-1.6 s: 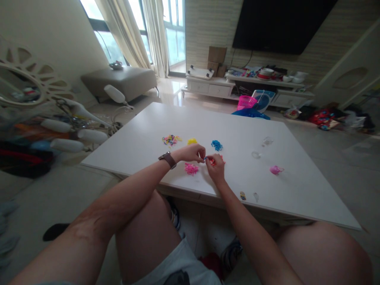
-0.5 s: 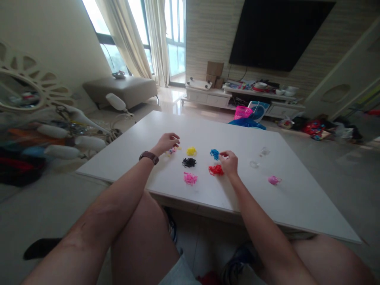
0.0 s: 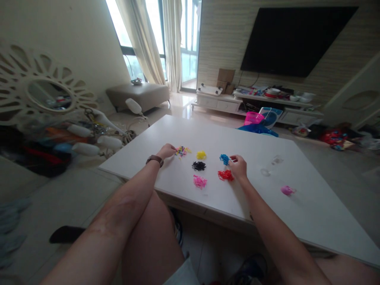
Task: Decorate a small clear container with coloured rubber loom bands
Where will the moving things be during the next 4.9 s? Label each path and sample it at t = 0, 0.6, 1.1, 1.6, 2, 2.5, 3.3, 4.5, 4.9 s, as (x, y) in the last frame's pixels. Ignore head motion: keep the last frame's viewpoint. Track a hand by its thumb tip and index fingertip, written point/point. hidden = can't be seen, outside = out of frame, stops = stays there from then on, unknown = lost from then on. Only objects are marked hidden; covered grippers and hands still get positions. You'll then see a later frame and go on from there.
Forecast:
small loom hook with rubber bands: (230, 159) (229, 174) (229, 175) (229, 174) (222, 175) (218, 175) (221, 175) (224, 174) (224, 174)
left hand: (176, 153)/(177, 153) (180, 153)/(179, 151) (180, 152)/(178, 149) (185, 155)/(183, 153) (204, 168)/(206, 167) (214, 177)/(217, 175) (214, 177)/(215, 176) (221, 174)/(222, 173) (220, 174)/(221, 174)
right hand: (231, 160)/(230, 159) (230, 176)/(226, 174) (229, 176)/(226, 174) (229, 177)/(226, 175) (222, 176)/(221, 176) (219, 178)/(217, 175) (222, 176)/(220, 176) (227, 174)/(226, 175) (226, 174)/(225, 175)

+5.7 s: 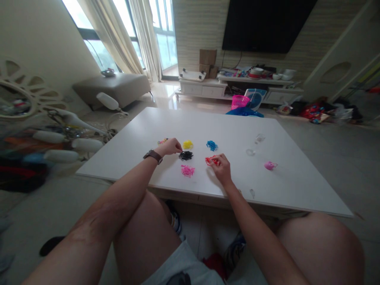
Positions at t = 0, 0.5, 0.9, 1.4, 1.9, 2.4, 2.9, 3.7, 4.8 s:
left hand: (180, 153)/(181, 153) (191, 158)/(191, 156) (204, 164)/(204, 164) (208, 165)/(207, 164) (204, 160)/(203, 161) (202, 162)/(203, 162) (197, 155)/(199, 157) (205, 158)/(207, 158) (205, 159)/(206, 159)
right hand: (211, 160)/(211, 162) (210, 161)/(210, 163) (207, 163)/(207, 164) (204, 167)/(204, 165) (207, 164)/(206, 165) (208, 163)/(208, 164) (214, 159)/(213, 162) stops

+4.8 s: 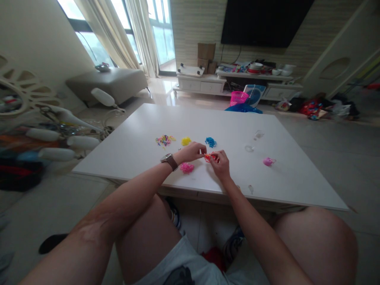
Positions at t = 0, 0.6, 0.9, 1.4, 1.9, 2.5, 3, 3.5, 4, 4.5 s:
left hand: (204, 156)/(205, 156) (204, 155)/(205, 157) (205, 157)/(206, 157) (204, 156)/(206, 157) (179, 141)/(180, 141) (172, 134)/(172, 130) (162, 149)/(166, 146) (165, 148)/(165, 147) (164, 145)/(164, 142) (165, 143)/(166, 140)

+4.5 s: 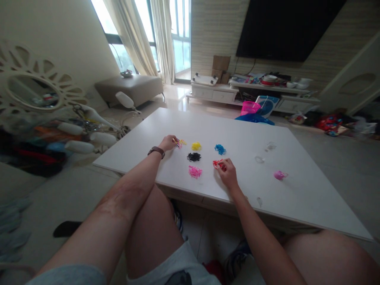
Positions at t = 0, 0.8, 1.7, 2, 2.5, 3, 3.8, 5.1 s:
left hand: (176, 146)/(177, 143) (182, 145)/(179, 142) (217, 165)/(215, 162) (209, 159)/(213, 161) (214, 164)/(213, 165) (216, 164)/(215, 166) (217, 163)/(215, 164) (193, 154)/(193, 155)

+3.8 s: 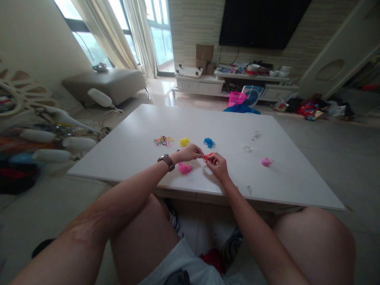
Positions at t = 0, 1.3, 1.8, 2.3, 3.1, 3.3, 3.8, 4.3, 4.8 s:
left hand: (206, 157)/(204, 159) (181, 151)/(181, 152) (188, 153)/(191, 152) (200, 161)/(204, 159) (203, 161)/(204, 162) (203, 161)/(202, 161) (203, 160)/(202, 161) (201, 159)/(201, 160) (201, 153)/(202, 155)

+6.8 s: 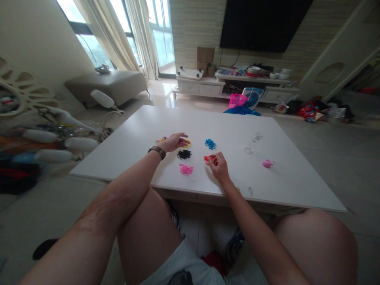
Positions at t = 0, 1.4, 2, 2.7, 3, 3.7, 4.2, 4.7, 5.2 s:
left hand: (187, 136)/(188, 138) (181, 151)/(181, 151) (186, 139)/(188, 137) (208, 162)/(213, 153) (205, 162)/(211, 156) (202, 156)/(204, 158) (204, 157)/(204, 157) (205, 159)/(206, 158) (192, 160)/(192, 160)

